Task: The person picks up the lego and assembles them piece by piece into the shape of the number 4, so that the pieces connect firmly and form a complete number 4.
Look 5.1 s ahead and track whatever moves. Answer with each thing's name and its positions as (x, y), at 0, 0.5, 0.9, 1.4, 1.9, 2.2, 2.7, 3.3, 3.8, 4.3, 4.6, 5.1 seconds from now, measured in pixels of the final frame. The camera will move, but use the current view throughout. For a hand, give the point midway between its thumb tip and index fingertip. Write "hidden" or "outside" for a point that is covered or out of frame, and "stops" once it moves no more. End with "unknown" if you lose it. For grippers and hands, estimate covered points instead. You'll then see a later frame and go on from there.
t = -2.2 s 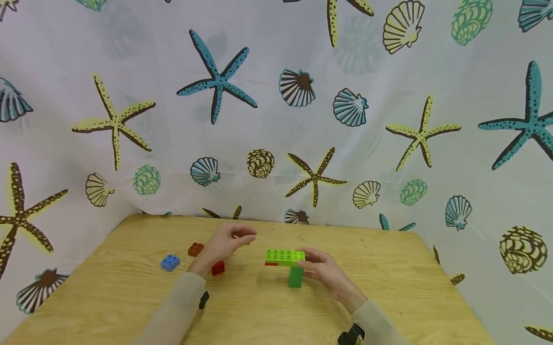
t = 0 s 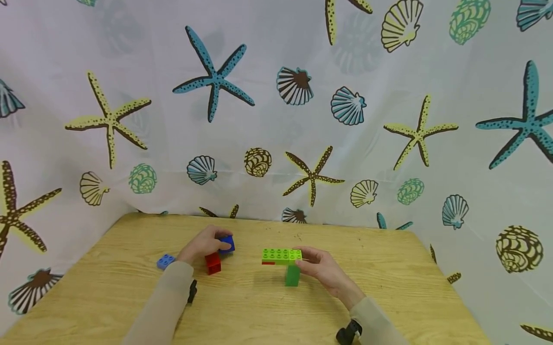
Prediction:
dark blue lego brick: (226, 244) (229, 233) (234, 234) (240, 230) (255, 233) (265, 235) (284, 243) (290, 248) (293, 247) stops
left hand: (222, 233) (225, 223) (229, 224) (237, 223) (249, 225) (257, 229) (272, 234) (278, 237) stops

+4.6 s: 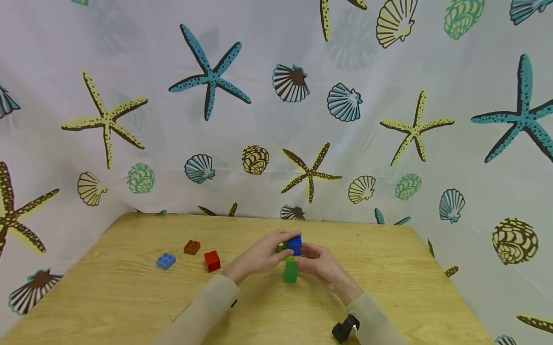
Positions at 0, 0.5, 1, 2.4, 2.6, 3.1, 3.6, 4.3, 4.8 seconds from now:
left hand: (281, 234) (280, 234) (279, 233) (241, 233) (230, 234) (215, 241) (210, 248) (209, 257) (218, 249)

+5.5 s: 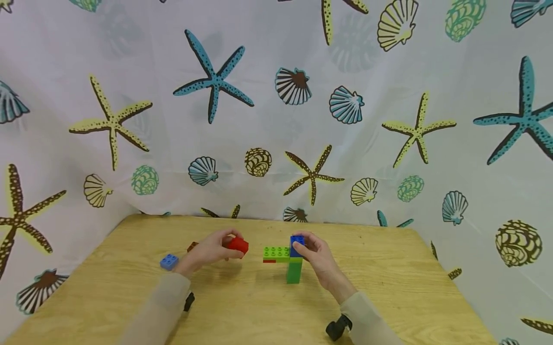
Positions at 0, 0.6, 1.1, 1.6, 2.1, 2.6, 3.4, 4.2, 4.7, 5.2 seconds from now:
red lego brick: (238, 245) (251, 239) (265, 240) (270, 244) stops
left hand: (233, 238) (246, 231) (257, 231) (262, 237) (259, 240) (261, 239) (262, 239) (253, 231) (226, 220) (208, 221)

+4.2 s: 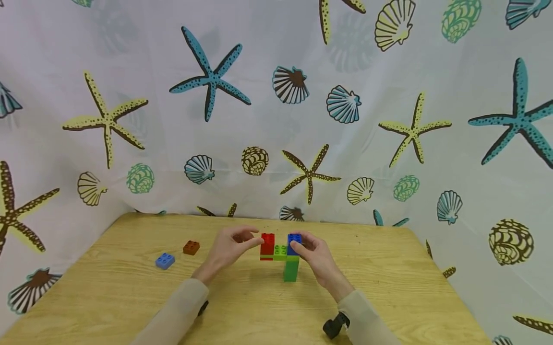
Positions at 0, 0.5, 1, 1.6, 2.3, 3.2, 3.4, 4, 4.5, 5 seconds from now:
brown lego brick: (191, 247) (191, 247) (191, 247) (191, 247) (197, 250) (215, 231) (223, 226) (237, 222) (248, 224) (259, 222)
left hand: (250, 230) (223, 219) (205, 220) (191, 233) (195, 242) (213, 223) (218, 221) (232, 215) (242, 216) (251, 215)

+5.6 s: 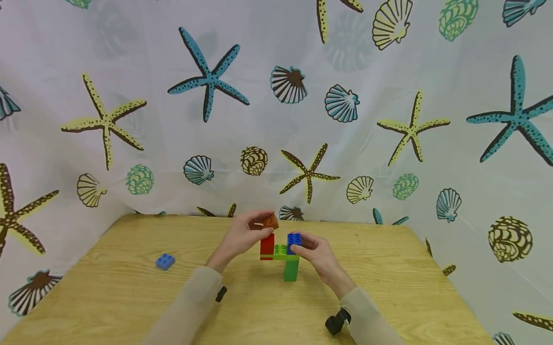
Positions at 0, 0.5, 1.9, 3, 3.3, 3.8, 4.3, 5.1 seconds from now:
brown lego brick: (270, 221) (280, 226) (294, 235) stops
left hand: (260, 216) (269, 220) (281, 227) (282, 229) (282, 229) (271, 223) (254, 217) (228, 223)

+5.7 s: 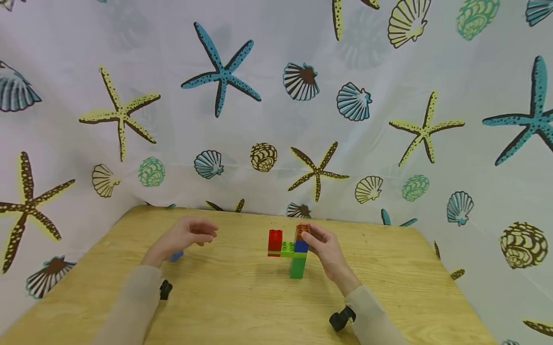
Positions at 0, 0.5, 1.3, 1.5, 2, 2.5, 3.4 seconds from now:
light blue lego brick: (176, 256) (176, 256) (179, 252) (179, 253) (190, 250) (201, 246) (223, 243)
left hand: (208, 226) (189, 230) (177, 245) (178, 245) (188, 244) (199, 239) (219, 235)

